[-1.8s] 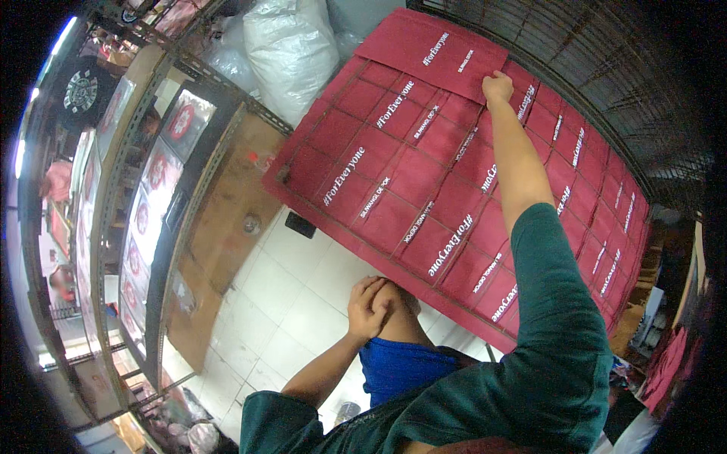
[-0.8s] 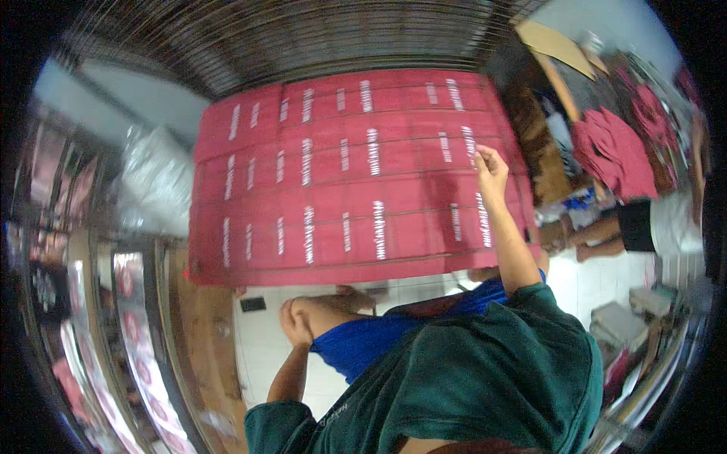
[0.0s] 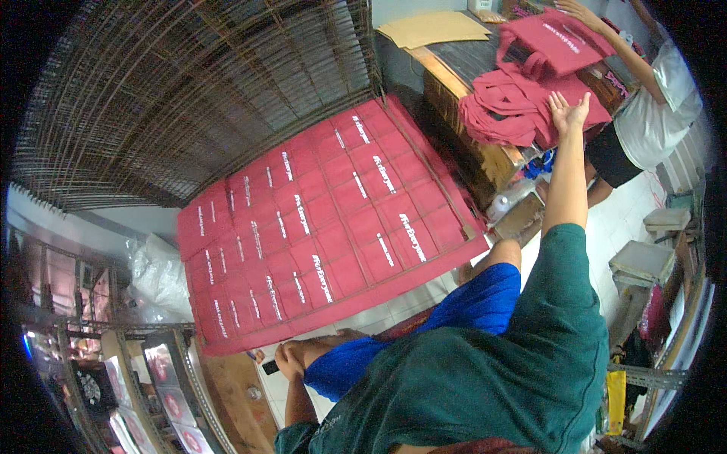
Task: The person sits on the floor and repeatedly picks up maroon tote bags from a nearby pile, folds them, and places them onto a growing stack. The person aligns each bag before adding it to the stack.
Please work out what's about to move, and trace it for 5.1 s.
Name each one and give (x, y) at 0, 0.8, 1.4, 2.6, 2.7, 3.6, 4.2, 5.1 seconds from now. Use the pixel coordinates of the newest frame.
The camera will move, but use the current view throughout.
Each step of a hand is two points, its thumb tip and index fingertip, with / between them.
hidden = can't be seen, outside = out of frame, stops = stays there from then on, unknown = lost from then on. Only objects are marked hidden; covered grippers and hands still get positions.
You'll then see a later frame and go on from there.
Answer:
maroon printed tote bag: (559, 41) (542, 62) (446, 79) (220, 268) (222, 272) (217, 280) (223, 283) (233, 278)
left hand: (286, 348)/(281, 344) (290, 354)/(282, 348) (368, 267)/(410, 257) (135, 267)/(145, 239) (133, 268)/(142, 240) (135, 273)/(144, 246) (143, 280)/(149, 256) (155, 275)/(169, 252)
right hand: (586, 91)/(574, 100) (533, 82)/(536, 73) outside (370, 270)/(365, 250) (373, 269)/(363, 245) (383, 291)/(359, 263) (406, 276)/(375, 247) (405, 267)/(392, 283)

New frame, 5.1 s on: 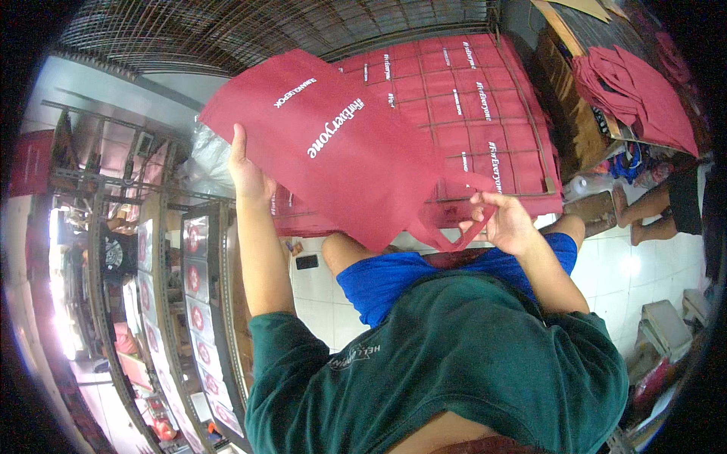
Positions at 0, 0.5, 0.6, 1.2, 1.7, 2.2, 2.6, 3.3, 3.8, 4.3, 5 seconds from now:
maroon printed tote bag: (327, 138) (304, 129) (293, 116) (342, 174) (313, 77) (340, 81) stops
maroon printed tote bag: hidden hidden hidden (621, 60) (621, 60) (621, 60) (621, 60) (621, 60) (621, 60) (614, 43) (549, 146)
left hand: (235, 126)/(257, 108) (233, 113)/(252, 94) (223, 112)/(240, 89) (305, 178)/(299, 171) (288, 166)/(268, 164) (356, 264)/(343, 255) (354, 264)/(341, 257) (350, 267)/(339, 260) (345, 268)/(333, 259) (374, 250)/(355, 235) (402, 120)/(429, 109)
right hand: (488, 193)/(472, 202) (458, 268)/(447, 259) (448, 263)/(420, 271) (426, 150)/(420, 124) (400, 71)/(397, 55) (404, 73)/(400, 62) (401, 76)/(398, 65) (420, 69)/(447, 69) (632, 88)/(638, 76) (636, 42)/(637, 35) (662, 95)/(647, 84)

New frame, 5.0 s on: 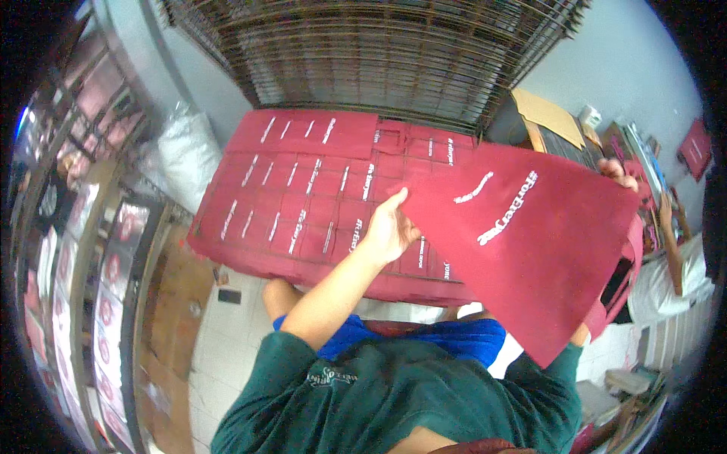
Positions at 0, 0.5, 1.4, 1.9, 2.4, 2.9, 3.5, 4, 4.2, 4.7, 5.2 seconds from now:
maroon printed tote bag: (528, 233) (415, 226) (390, 136) (383, 133) (390, 131) stops
maroon printed tote bag: hidden hidden (580, 161) (580, 161) (580, 161) (580, 161) (592, 176) (554, 141) (539, 237) (437, 232) (434, 232)
left hand: (402, 184)/(424, 182) (375, 213)/(367, 195) (311, 316)/(293, 301) (308, 314)/(294, 302) (307, 318)/(293, 304) (301, 316)/(289, 302) (306, 313)/(294, 298) (394, 257)/(427, 271) (398, 238)/(459, 254) (363, 278)/(359, 236) (356, 250)/(349, 208)
right hand: (622, 204)/(612, 196) (503, 250)/(494, 247) (439, 154)/(443, 144) (434, 152)/(441, 147) (440, 150)/(459, 153) (450, 175)/(475, 161) (589, 188)/(592, 182) (639, 141)/(637, 126) (613, 143)/(604, 123) (539, 256)/(516, 240) (519, 233)/(513, 211)

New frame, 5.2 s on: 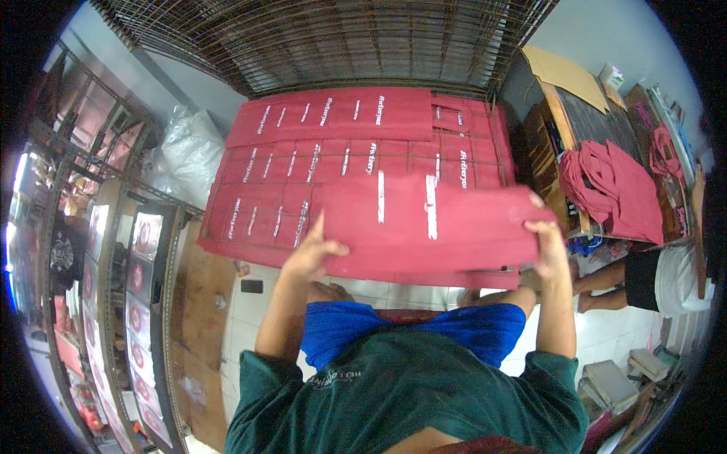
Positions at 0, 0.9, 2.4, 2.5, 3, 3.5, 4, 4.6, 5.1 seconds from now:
maroon printed tote bag: (432, 225) (451, 124) (448, 125) (450, 125) (456, 117) stops
maroon printed tote bag: hidden hidden (616, 151) (616, 151) (616, 151) (613, 144) (578, 114) (437, 160) (276, 104)
left hand: (345, 253)/(337, 204) (332, 321)/(311, 304) (329, 324)/(310, 306) (329, 321)/(311, 305) (321, 326)/(305, 310) (326, 321)/(310, 305) (523, 279)/(526, 205) (406, 104)/(363, 67) (198, 86)/(208, 68)
right hand: (531, 222)/(525, 193) (501, 137)/(511, 135) (503, 143)/(502, 145) (505, 143)/(502, 144) (572, 157)/(574, 145) (619, 160)/(620, 151) (593, 82)/(578, 59) (549, 220)/(528, 216) (327, 176)/(339, 138)

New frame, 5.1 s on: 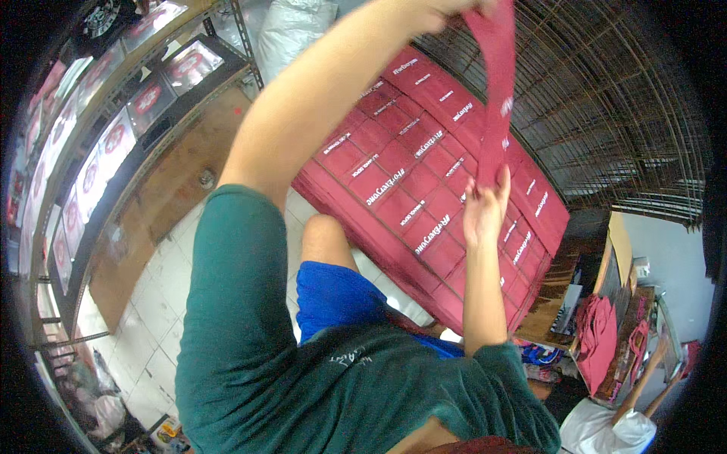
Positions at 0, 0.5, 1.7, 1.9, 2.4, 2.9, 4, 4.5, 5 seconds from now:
maroon printed tote bag: (498, 96) (374, 76) (369, 98) (369, 90) stops
maroon printed tote bag: hidden hidden (610, 320) (610, 320) (610, 320) (607, 327) (606, 316) (613, 324) (564, 369)
left hand: (487, 19)/(488, 11) (341, 270)/(330, 238) (333, 266)/(332, 243) (330, 267)/(329, 243) (323, 259)/(324, 237) (332, 254)/(334, 233) (332, 253)/(333, 232) (379, 267)/(382, 244) (522, 283)/(510, 288)
right hand: (480, 186)/(505, 166) (386, 123)/(405, 109) (383, 138)/(400, 129) (384, 135)/(406, 129) (569, 283)/(574, 281) (585, 311)/(590, 318) (598, 323)/(600, 324) (616, 334)/(620, 331) (590, 405)/(596, 398)

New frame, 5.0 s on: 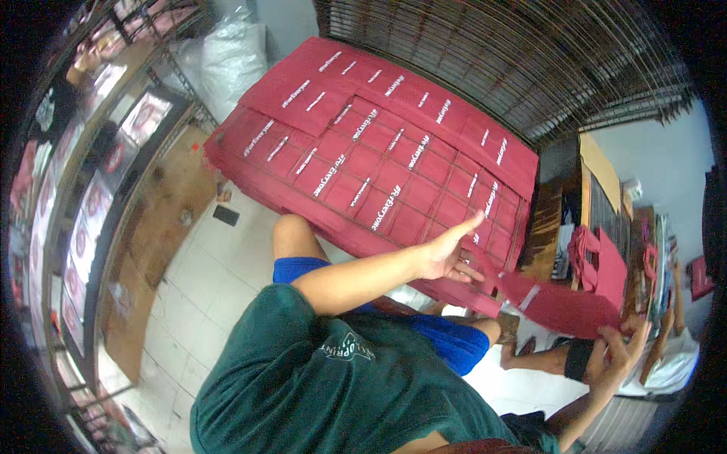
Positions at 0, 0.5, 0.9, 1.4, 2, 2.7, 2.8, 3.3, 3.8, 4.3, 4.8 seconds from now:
maroon printed tote bag: (559, 306) (549, 176) (451, 96) (402, 76) (374, 128) (372, 125) (369, 126) (371, 124) (379, 124) stops
maroon printed tote bag: hidden hidden hidden hidden hidden (610, 268) (610, 268) (610, 268) (610, 268) (610, 268) (605, 283)
left hand: (481, 225)/(478, 237) (506, 136)/(507, 96) (390, 82)/(389, 40) (344, 54)/(341, 23) (327, 124)/(322, 118) (316, 128)/(313, 121) (315, 128)/(312, 121) (310, 126)/(299, 113) (340, 255)/(336, 241) (347, 264)/(345, 248) (347, 270)/(345, 257)
right hand: (606, 342)/(610, 332) (611, 267)/(610, 253) (509, 171)/(522, 156) (485, 122)/(505, 111) (462, 163)/(468, 158) (460, 165)/(466, 161) (459, 165)/(466, 161) (447, 175)/(460, 175) (586, 261)/(597, 259) (582, 245)/(585, 234) (596, 247)/(602, 251)

